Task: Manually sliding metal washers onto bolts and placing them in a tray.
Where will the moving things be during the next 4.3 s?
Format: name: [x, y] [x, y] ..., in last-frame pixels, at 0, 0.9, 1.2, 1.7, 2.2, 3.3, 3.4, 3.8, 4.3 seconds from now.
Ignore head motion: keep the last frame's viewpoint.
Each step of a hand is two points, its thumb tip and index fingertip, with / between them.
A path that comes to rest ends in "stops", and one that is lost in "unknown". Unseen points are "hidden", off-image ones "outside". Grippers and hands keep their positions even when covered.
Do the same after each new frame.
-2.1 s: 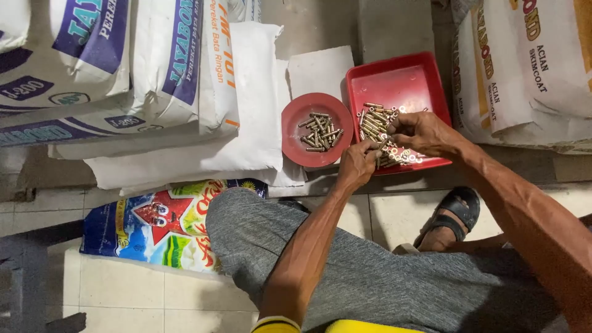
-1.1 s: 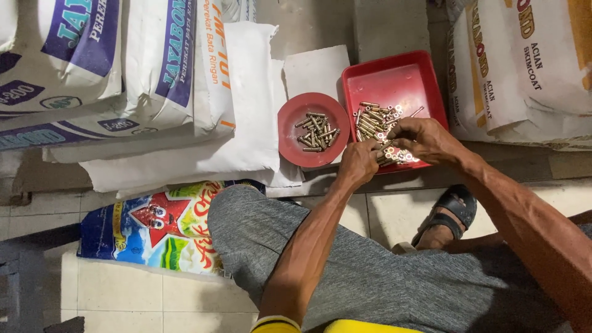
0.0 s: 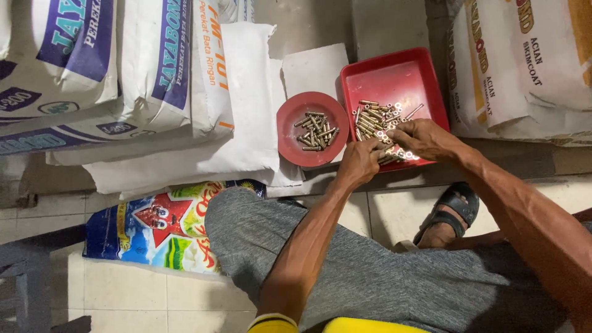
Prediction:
brass anchor bolt: [387, 142] [385, 136] [385, 136] [387, 136] [389, 138] [387, 139] [385, 138] [326, 126] hidden
left hand: [382, 154]/[386, 151] [386, 144]/[387, 141] [384, 144]/[384, 140] [386, 143]/[386, 141] [385, 147]/[385, 143] [381, 147]/[387, 145] [378, 145]/[383, 142] [328, 137]/[327, 130] [342, 124]/[336, 111]
right hand: [392, 134]/[406, 148] [393, 122]/[392, 118] [392, 127]/[390, 117] [392, 128]/[393, 119] [396, 133]/[391, 125] [400, 112]/[401, 136] [400, 116]/[403, 144] [422, 120]/[419, 121] [417, 110]/[407, 105]

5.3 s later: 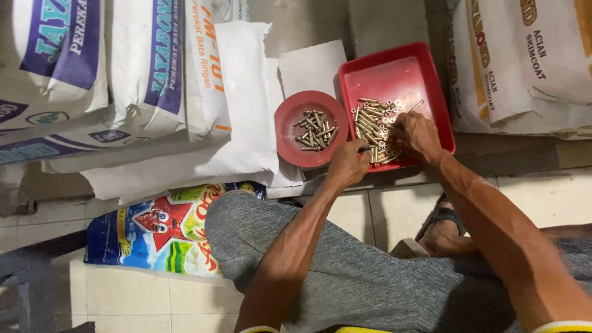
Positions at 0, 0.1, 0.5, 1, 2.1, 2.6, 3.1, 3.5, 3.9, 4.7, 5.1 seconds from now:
brass anchor bolt: hidden hidden [388, 120] [378, 124] [368, 136] [376, 134] [374, 132] [379, 135] [381, 137] [376, 135] [345, 120]
left hand: [371, 156]/[374, 149] [366, 149]/[367, 143] [389, 128]/[390, 117] [377, 130]/[377, 127] [371, 143]/[367, 138] [378, 143]/[375, 134] [376, 140]/[376, 134] [377, 146]/[377, 140] [380, 144]/[381, 139] [374, 143]/[374, 139] [346, 136]/[344, 124]
right hand: [397, 131]/[394, 127] [397, 134]/[394, 127] [398, 117]/[396, 113] [403, 118]/[404, 119] [398, 132]/[397, 128] [381, 126]/[378, 123] [406, 147]/[401, 136] [403, 132]/[402, 125] [389, 131]/[386, 127] [399, 105]/[396, 131] [406, 101]/[402, 118]

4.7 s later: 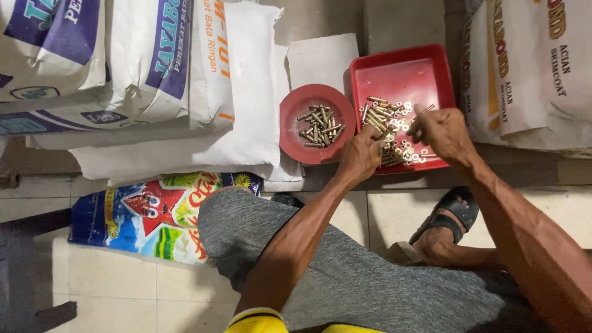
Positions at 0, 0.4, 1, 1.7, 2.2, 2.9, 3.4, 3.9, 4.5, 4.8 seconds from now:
brass anchor bolt: [384, 135] [353, 117] hidden hidden hidden hidden hidden hidden hidden hidden
brass anchor bolt: hidden hidden hidden hidden [389, 138] [383, 136] [387, 136] [379, 128] [378, 130] [387, 131]
left hand: [381, 143]/[381, 139] [354, 134]/[352, 121] [358, 133]/[352, 122] [373, 131]/[366, 117] [377, 125]/[376, 128] [387, 141]/[383, 133] [387, 144]/[382, 134] [384, 133]/[380, 125] [383, 134]/[379, 126] [385, 137]/[385, 129]
right hand: [414, 108]/[408, 134] [419, 104]/[414, 120] [401, 119]/[394, 116] [397, 123]/[398, 116] [398, 131]/[399, 124] [423, 134]/[416, 134] [391, 133]/[390, 130] [408, 107]/[409, 107] [395, 111]/[397, 105] [395, 126]/[391, 117]

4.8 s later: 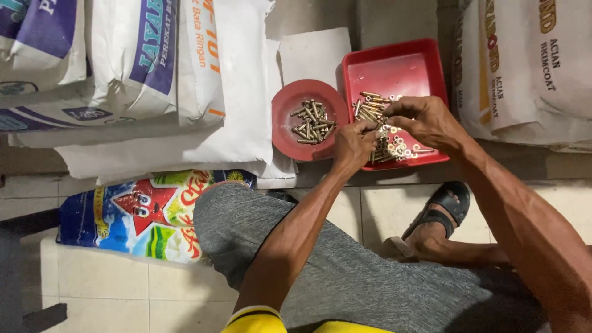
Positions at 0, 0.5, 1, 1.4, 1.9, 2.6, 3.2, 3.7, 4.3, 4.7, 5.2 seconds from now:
brass anchor bolt: [379, 126] [384, 129] [345, 117] hidden hidden hidden hidden hidden hidden hidden hidden
brass anchor bolt: hidden hidden [403, 111] [392, 119] [379, 128] [352, 126] [359, 135] [363, 135] [368, 135] [374, 134] [365, 126]
left hand: [377, 131]/[377, 124] [380, 136]/[383, 129] [349, 118]/[349, 114] [330, 119]/[324, 110] [369, 128]/[363, 118] [363, 129]/[360, 131] [365, 139]/[362, 137] [369, 140]/[365, 137] [370, 138]/[370, 136] [374, 140]/[372, 146] [372, 136]/[372, 127]
right hand: [387, 121]/[383, 112] [389, 118]/[399, 137] [411, 88]/[407, 105] [426, 117]/[416, 106] [392, 113]/[393, 109] [396, 120]/[391, 111] [399, 110]/[399, 110] [399, 123]/[398, 119] [385, 119]/[392, 115] [374, 135]/[376, 123] [409, 130]/[404, 122]

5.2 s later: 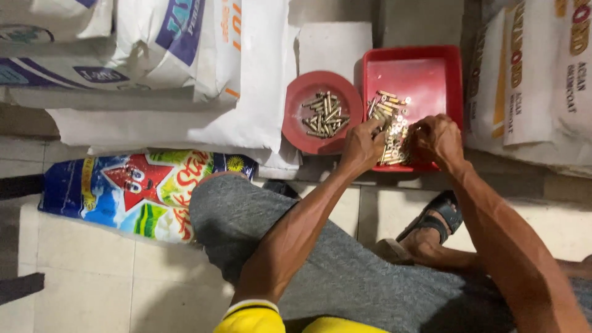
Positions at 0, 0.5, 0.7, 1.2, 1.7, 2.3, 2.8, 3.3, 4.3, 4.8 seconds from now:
brass anchor bolt: [384, 126] [395, 130] [395, 132] [395, 137] [389, 133] hidden hidden hidden hidden hidden
brass anchor bolt: hidden hidden hidden hidden hidden hidden [403, 104] [395, 122] [379, 128] [386, 129]
left hand: [388, 137]/[389, 128] [386, 138]/[390, 134] [387, 144]/[390, 138] [388, 153]/[383, 152] [384, 143]/[382, 144] [352, 122]/[338, 110] [371, 126]/[367, 113] [392, 131]/[395, 123] [382, 132]/[375, 127] [376, 136]/[382, 128]
right hand: [419, 136]/[415, 126] [406, 126]/[402, 118] [410, 129]/[404, 124] [403, 132]/[414, 150] [417, 112]/[410, 138] [413, 107]/[406, 102] [411, 111]/[412, 106] [403, 115]/[406, 117] [416, 142]/[414, 135] [414, 142]/[411, 138]

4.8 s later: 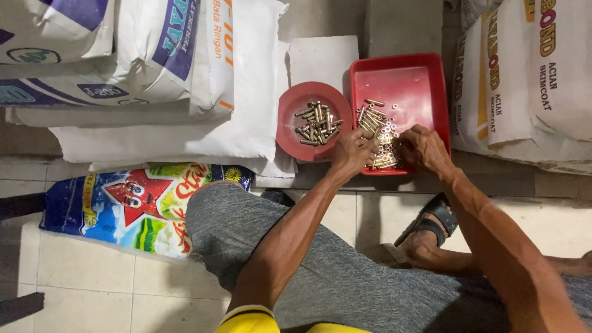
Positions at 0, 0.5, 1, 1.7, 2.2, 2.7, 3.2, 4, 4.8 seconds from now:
brass anchor bolt: [376, 133] [381, 134] [382, 137] [380, 135] [380, 128] [382, 132] [384, 138] [358, 115] hidden
left hand: [367, 141]/[372, 133] [380, 144]/[377, 139] [381, 147]/[382, 142] [382, 143]/[381, 140] [381, 138]/[381, 133] [380, 144]/[383, 138] [377, 146]/[381, 144] [355, 124]/[355, 124] [356, 129]/[355, 122]
right hand: [405, 146]/[401, 141] [391, 134]/[396, 129] [388, 133]/[389, 122] [386, 129]/[383, 124] [409, 141]/[403, 131] [402, 128]/[402, 118] [395, 131]/[394, 131] [406, 98]/[396, 119] [374, 137]/[379, 129]

